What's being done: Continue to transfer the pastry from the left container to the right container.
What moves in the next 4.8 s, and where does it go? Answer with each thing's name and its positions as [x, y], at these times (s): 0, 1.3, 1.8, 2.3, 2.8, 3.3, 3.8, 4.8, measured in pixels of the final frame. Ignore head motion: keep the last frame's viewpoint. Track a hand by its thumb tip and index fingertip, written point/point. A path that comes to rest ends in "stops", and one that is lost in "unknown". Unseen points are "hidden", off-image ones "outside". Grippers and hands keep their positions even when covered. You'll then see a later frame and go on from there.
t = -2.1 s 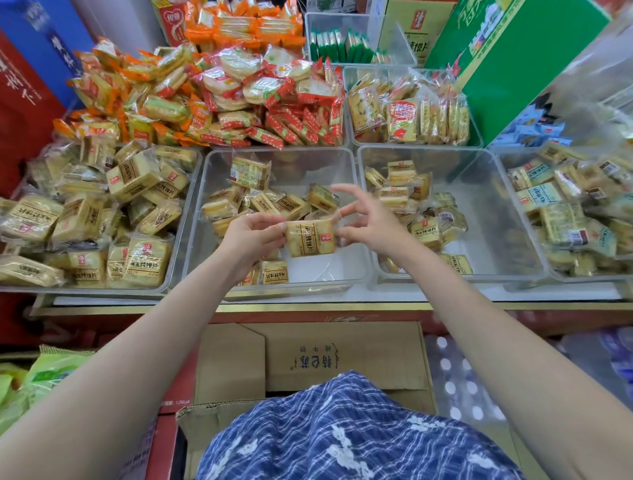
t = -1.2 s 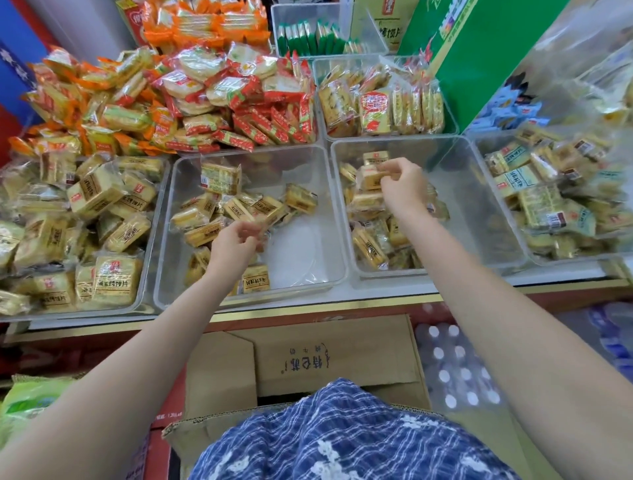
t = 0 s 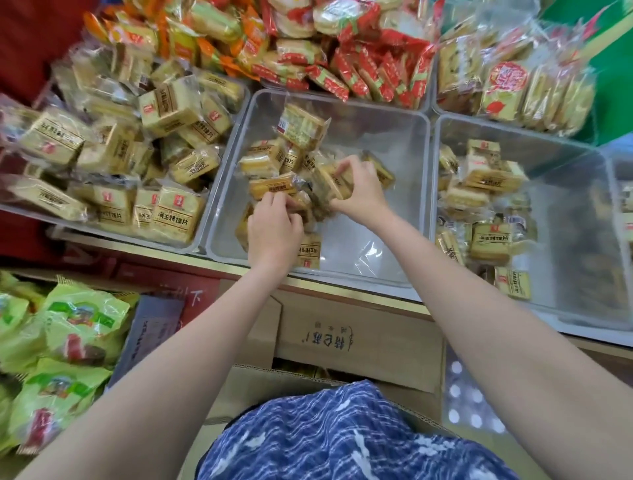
wrapped yellow pastry: [331, 183] [421, 167] [434, 170] [417, 176] [416, 175] [413, 164] [412, 160] [403, 167]
wrapped yellow pastry: [298, 203] [376, 187] [356, 174] [360, 159] [353, 169] [355, 165] [358, 189] [358, 193]
left hand: [291, 210]/[294, 209] [353, 170]/[351, 179] [345, 162]/[342, 165] [355, 158]/[351, 143] [346, 181]/[339, 139] [355, 170]/[344, 134] [366, 153]/[377, 165] [364, 167]/[356, 174]
right hand: [332, 203]/[337, 174] [390, 204]/[409, 159] [428, 174]/[459, 150] [413, 176]/[438, 140] [425, 168]/[441, 161] [433, 176]/[453, 132] [430, 165]/[441, 153] [435, 183]/[434, 164]

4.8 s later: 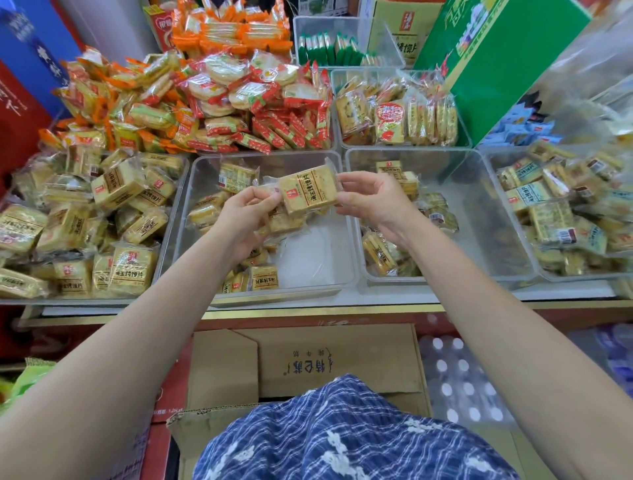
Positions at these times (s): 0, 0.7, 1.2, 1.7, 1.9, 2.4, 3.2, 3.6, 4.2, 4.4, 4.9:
wrapped yellow pastry: [308, 190] [426, 168] hidden hidden hidden hidden hidden hidden hidden hidden hidden
wrapped yellow pastry: [285, 219] [359, 190] [412, 218] [410, 228] stops
wrapped yellow pastry: hidden hidden hidden [249, 242] [245, 240] [277, 229] [333, 176] [316, 189] [299, 182] [303, 184] [319, 170]
wrapped yellow pastry: hidden hidden hidden hidden hidden hidden [271, 207] [265, 213] [282, 206] [284, 210] [290, 210]
left hand: [280, 197]/[273, 203] [361, 212]/[361, 173] [350, 207]/[356, 194] [224, 257]/[223, 241] [214, 259]/[211, 247] [214, 255]/[210, 241] [251, 208]/[243, 197] [246, 205]/[246, 195] [266, 199]/[271, 202] [275, 220]/[275, 211] [278, 215]/[280, 220]
right hand: [336, 197]/[333, 183] [437, 197]/[442, 184] [416, 210]/[417, 199] [298, 231]/[294, 217] [247, 249]/[253, 223] [269, 251]/[278, 231] [327, 188]/[341, 176] [323, 196]/[315, 159] [294, 216]/[305, 214] [299, 208]/[307, 207] [322, 182]/[321, 189]

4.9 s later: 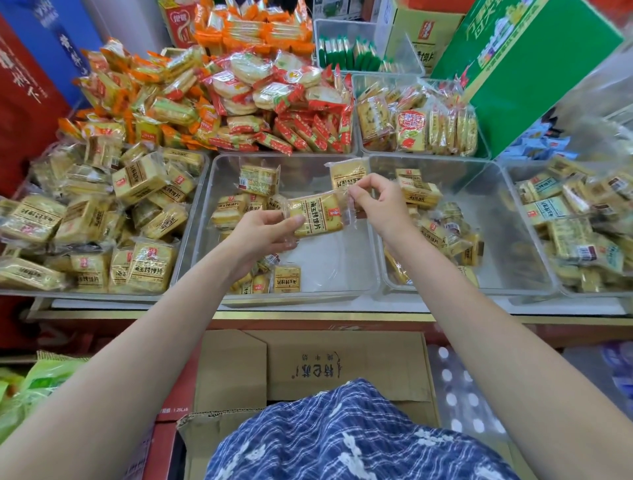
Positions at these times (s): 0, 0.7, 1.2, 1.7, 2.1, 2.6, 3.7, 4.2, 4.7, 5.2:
wrapped yellow pastry: [349, 175] [359, 185] [339, 216] [335, 224] [326, 231] [321, 227] [327, 208] [335, 202] [461, 185] [467, 203]
wrapped yellow pastry: [316, 214] [298, 206] [308, 194] [307, 201] [295, 203] [291, 200] [298, 184] [304, 208] [352, 204] [399, 211]
left hand: [305, 218]/[306, 223] [286, 214]/[281, 206] [307, 203]/[313, 208] [301, 212]/[303, 218] [287, 216]/[286, 223] [282, 210]/[281, 218] [287, 199]/[293, 203] [292, 206]/[295, 207] [332, 202]/[332, 189] [371, 206]/[374, 196]
right hand: [349, 187]/[350, 194] [364, 198]/[370, 172] [349, 218]/[356, 201] [353, 201]/[351, 199] [360, 214]/[360, 215] [351, 203]/[348, 200] [357, 217]/[357, 212] [366, 205]/[370, 200] [464, 211]/[468, 204] [414, 217]/[414, 212]

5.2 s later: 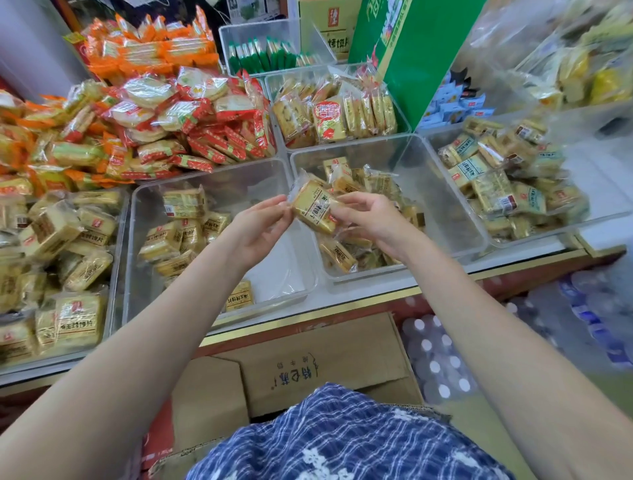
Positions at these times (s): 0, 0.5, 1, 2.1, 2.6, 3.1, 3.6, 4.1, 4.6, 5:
wrapped yellow pastry: [315, 206] [315, 200] [326, 219] hidden hidden hidden hidden hidden hidden hidden
wrapped yellow pastry: [161, 240] [161, 240] [161, 240] [161, 240] [180, 246] [227, 208] [248, 203] [267, 190] stops
wrapped yellow pastry: [175, 264] [175, 264] [175, 264] [175, 264] [166, 274] [204, 219] [196, 227] [207, 229] [212, 221] [207, 222]
left hand: [287, 207]/[290, 197] [297, 221]/[298, 217] [289, 226]/[296, 213] [156, 293]/[150, 273] [157, 298]/[151, 280] [207, 227]/[210, 230] [179, 239]/[174, 224] [201, 240]/[196, 227] [203, 237]/[188, 213] [202, 240]/[182, 203]
right hand: [329, 209]/[330, 204] [322, 216]/[327, 213] [339, 205]/[343, 204] [195, 249]/[204, 229] [181, 276]/[166, 250] [210, 234]/[208, 212] [250, 220]/[251, 190] [263, 201]/[272, 177] [263, 210]/[286, 161] [275, 197]/[290, 198]

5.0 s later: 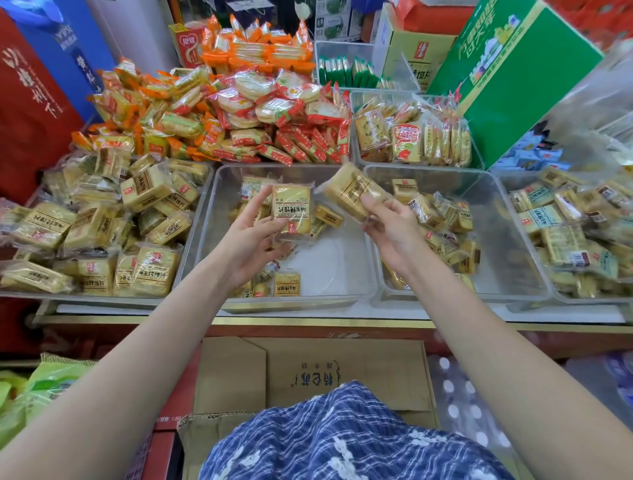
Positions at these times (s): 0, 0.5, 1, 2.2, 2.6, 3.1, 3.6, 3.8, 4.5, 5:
wrapped yellow pastry: [354, 191] [380, 167] [352, 200] [382, 200] [459, 203] hidden hidden hidden hidden hidden
wrapped yellow pastry: [292, 209] [286, 216] [296, 214] [343, 210] [431, 202] [465, 214] [459, 216] stops
wrapped yellow pastry: [287, 284] [287, 284] [287, 284] [287, 284] [287, 284] [287, 284] [287, 284] [291, 272] [315, 223] [325, 235]
left hand: [288, 223]/[276, 186] [284, 224]/[274, 192] [287, 226]/[285, 203] [347, 215]/[339, 206] [424, 208]/[430, 194] [332, 227]/[340, 220] [240, 266]/[238, 258] [243, 265]/[242, 254] [292, 235]/[295, 231] [302, 251]/[300, 242]
right hand: [360, 200]/[375, 204] [384, 182]/[363, 179] [350, 219]/[358, 194] [389, 208]/[390, 193] [434, 214]/[458, 197] [428, 210]/[422, 203] [292, 285]/[290, 265] [298, 274]/[302, 261] [337, 225]/[340, 219] [352, 237]/[351, 234]

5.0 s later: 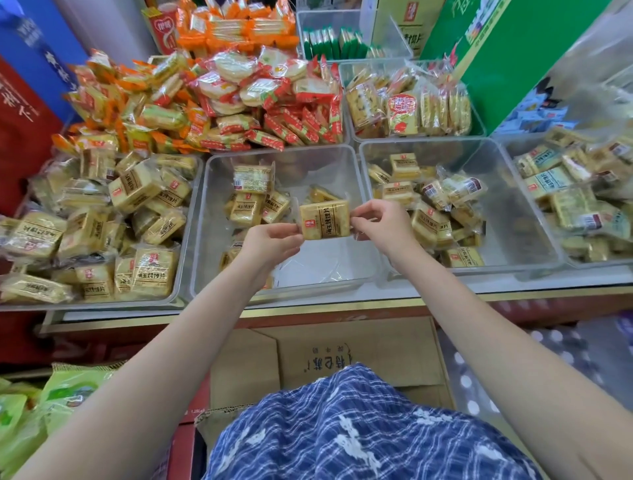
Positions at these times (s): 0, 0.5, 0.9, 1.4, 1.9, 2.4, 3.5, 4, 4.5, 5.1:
wrapped yellow pastry: [324, 220] [323, 222] [325, 222] [341, 217] [416, 182] [412, 176] stops
wrapped yellow pastry: hidden hidden hidden hidden hidden hidden [317, 247] [322, 273] [339, 222] [339, 218]
left hand: [301, 238]/[298, 229] [293, 238]/[288, 237] [294, 231]/[288, 230] [315, 213]/[312, 212] [303, 229]/[311, 220] [249, 257]/[251, 244] [285, 229]/[290, 219] [306, 223]/[305, 232] [316, 233]/[315, 228] [306, 214]/[302, 219]
right hand: [352, 219]/[351, 216] [352, 228]/[354, 224] [357, 221]/[359, 219] [367, 236]/[361, 219] [437, 196]/[439, 182] [344, 216]/[329, 211] [320, 236]/[323, 222] [334, 244]/[335, 243] [376, 209]/[372, 202] [367, 214]/[359, 190]

